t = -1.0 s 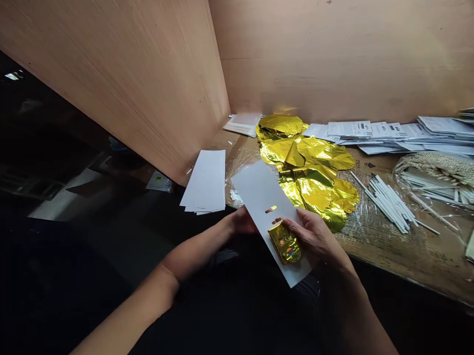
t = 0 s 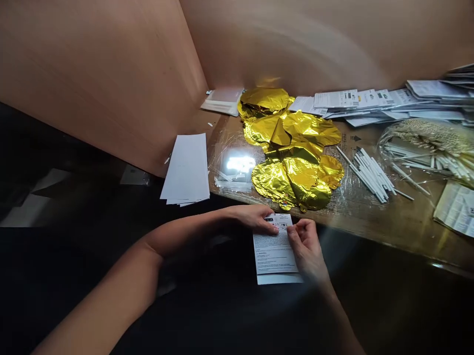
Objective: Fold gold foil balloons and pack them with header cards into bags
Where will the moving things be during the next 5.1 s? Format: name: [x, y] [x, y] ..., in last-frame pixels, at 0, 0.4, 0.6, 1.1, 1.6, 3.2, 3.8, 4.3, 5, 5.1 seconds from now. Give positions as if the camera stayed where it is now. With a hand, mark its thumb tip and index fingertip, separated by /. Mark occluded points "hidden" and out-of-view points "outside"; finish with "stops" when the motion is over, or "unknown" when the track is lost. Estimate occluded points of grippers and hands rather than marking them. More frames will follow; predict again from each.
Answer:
white printed header card: [276, 248] [272, 255] [272, 258] [279, 229] [274, 177] [290, 204] [261, 224] [273, 212] [271, 222] [272, 223]
clear plastic bag: hidden hidden hidden hidden hidden [227, 166] [250, 176] [266, 178] [272, 178] [272, 179]
left hand: [282, 238]/[272, 234] [285, 230]/[271, 229] [285, 228]/[270, 225] [282, 211]/[280, 209] [271, 167]/[278, 169] [218, 154]/[215, 157] [257, 168]/[251, 177] [268, 189]/[264, 185] [266, 201]/[260, 191] [266, 202]/[259, 191]
right hand: [288, 227]/[289, 230] [285, 243]/[278, 243] [290, 232]/[293, 229] [309, 209]/[304, 219] [339, 142]/[348, 149] [297, 204]/[295, 201] [272, 210]/[269, 212] [283, 208]/[283, 210] [280, 212]/[286, 196] [280, 213]/[287, 195]

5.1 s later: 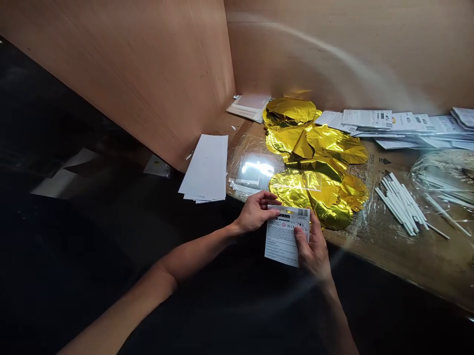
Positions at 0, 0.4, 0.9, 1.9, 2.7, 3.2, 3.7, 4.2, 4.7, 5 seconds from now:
white printed header card: [287, 236] [284, 234] [286, 237] [341, 230] [373, 227] [375, 217] [364, 221] [358, 227] [421, 187] [408, 114]
clear plastic bag: [292, 190] [291, 190] [293, 193] [339, 227] [367, 228] [370, 218] [360, 221] [355, 226] [418, 187] [412, 105]
left hand: [285, 213]/[277, 200] [282, 209]/[273, 207] [285, 210]/[274, 204] [331, 249]/[326, 232] [352, 245]/[353, 241] [348, 238]/[337, 231] [340, 235]/[337, 233] [337, 251]/[334, 242] [308, 203]/[314, 206] [296, 194]/[291, 194]
right hand: [296, 227]/[305, 209] [295, 229]/[306, 214] [297, 229]/[308, 214] [338, 253]/[332, 257] [358, 254]/[347, 261] [340, 249]/[325, 241] [440, 307]/[408, 299] [350, 246]/[350, 253] [428, 201]/[443, 213] [362, 160]/[369, 157]

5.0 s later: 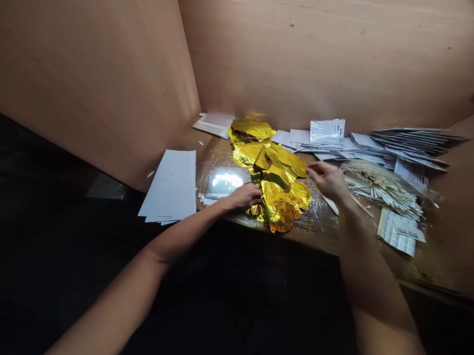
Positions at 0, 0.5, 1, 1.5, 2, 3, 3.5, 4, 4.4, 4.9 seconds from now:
gold foil balloon: [281, 162] [280, 174] [287, 183] [307, 162] [323, 147] [282, 209] [281, 201] [281, 205] [284, 207] [294, 246]
left hand: [263, 202]/[259, 203] [272, 177]/[264, 183] [286, 170]/[273, 171] [298, 146]/[289, 140] [325, 127]/[327, 119] [267, 236]/[269, 239] [277, 229]/[283, 218] [278, 199]/[271, 204] [285, 210]/[282, 214] [285, 218]/[288, 218]
right hand: [306, 170]/[310, 168] [280, 192]/[290, 197] [290, 166]/[292, 178] [326, 155]/[320, 154] [350, 134]/[358, 119] [291, 244]/[282, 241] [294, 216]/[290, 216] [291, 209]/[293, 214] [289, 208]/[293, 215] [297, 217]/[297, 218]

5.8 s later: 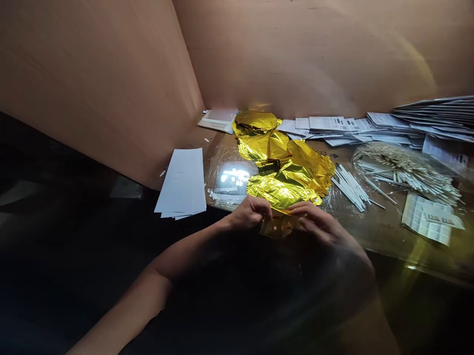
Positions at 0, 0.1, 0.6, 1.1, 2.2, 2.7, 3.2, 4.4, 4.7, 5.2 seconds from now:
gold foil balloon: [278, 223] [271, 226] [270, 218] [243, 210] hidden [288, 251] [281, 265] [257, 260] hidden hidden
white printed header card: [183, 181] [183, 181] [189, 182] [197, 164] [290, 238] [277, 240] [280, 249] [285, 275] [283, 255] [279, 223]
left hand: [268, 218]/[272, 222] [267, 222]/[270, 229] [191, 190]/[182, 189] [180, 171]/[182, 179] [281, 223]/[271, 225] [279, 200]/[272, 201] [272, 205]/[254, 224] [289, 241]/[273, 244] [279, 212]/[281, 221] [289, 210]/[282, 204]
right hand: [290, 223]/[285, 220] [283, 219]/[281, 218] [275, 216]/[271, 214] [255, 207]/[254, 210] [278, 218]/[278, 217] [285, 225]/[284, 232] [284, 231]/[283, 238] [292, 236]/[286, 244] [298, 231]/[292, 231] [327, 202]/[322, 206]

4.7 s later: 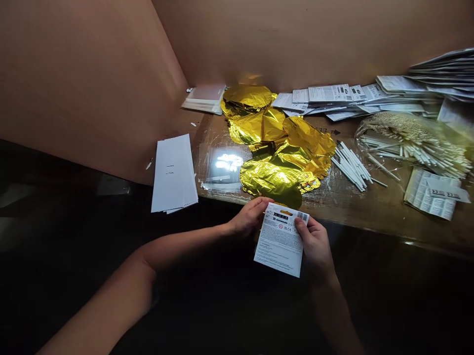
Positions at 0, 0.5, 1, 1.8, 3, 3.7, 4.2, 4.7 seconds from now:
white printed header card: [281, 240] [280, 209] [268, 179] [278, 194] [268, 211] [269, 212] [277, 211] [307, 206]
clear plastic bag: hidden hidden hidden [230, 169] [246, 174] [263, 173] [276, 196] [307, 206]
left hand: [274, 201]/[278, 208] [285, 197]/[279, 190] [267, 170]/[269, 170] [229, 163]/[218, 158] [250, 170]/[252, 175] [260, 194]/[252, 183] [279, 204]/[278, 199] [305, 213]/[300, 194]
right hand: [295, 218]/[289, 217] [327, 185]/[321, 189] [334, 168]/[334, 175] [280, 197]/[279, 194] [274, 208]/[269, 206] [275, 214]/[275, 221] [286, 211]/[293, 208] [308, 224]/[302, 236]

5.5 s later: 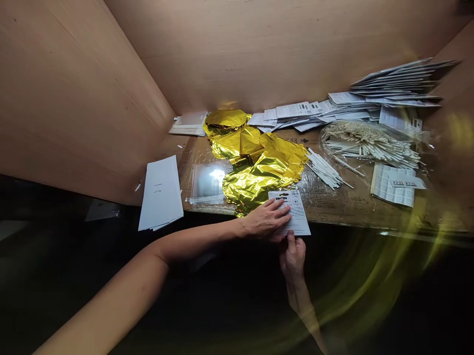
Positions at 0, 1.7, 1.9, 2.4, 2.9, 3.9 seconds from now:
white printed header card: [291, 212] [283, 192] [282, 195] [290, 168] [275, 108] [275, 108]
clear plastic bag: [291, 213] [284, 193] [282, 195] [291, 168] [275, 108] [275, 108]
gold foil balloon: [285, 153] [285, 153] [285, 153] [285, 153] [279, 163] [275, 182]
left hand: [282, 238]/[290, 219] [270, 208]/[276, 213] [276, 214]/[278, 212] [261, 196]/[267, 195] [264, 171]/[256, 166] [249, 202]/[255, 199]
right hand: [289, 229]/[285, 233] [297, 231]/[297, 220] [290, 210]/[294, 214] [311, 176]/[320, 179] unknown

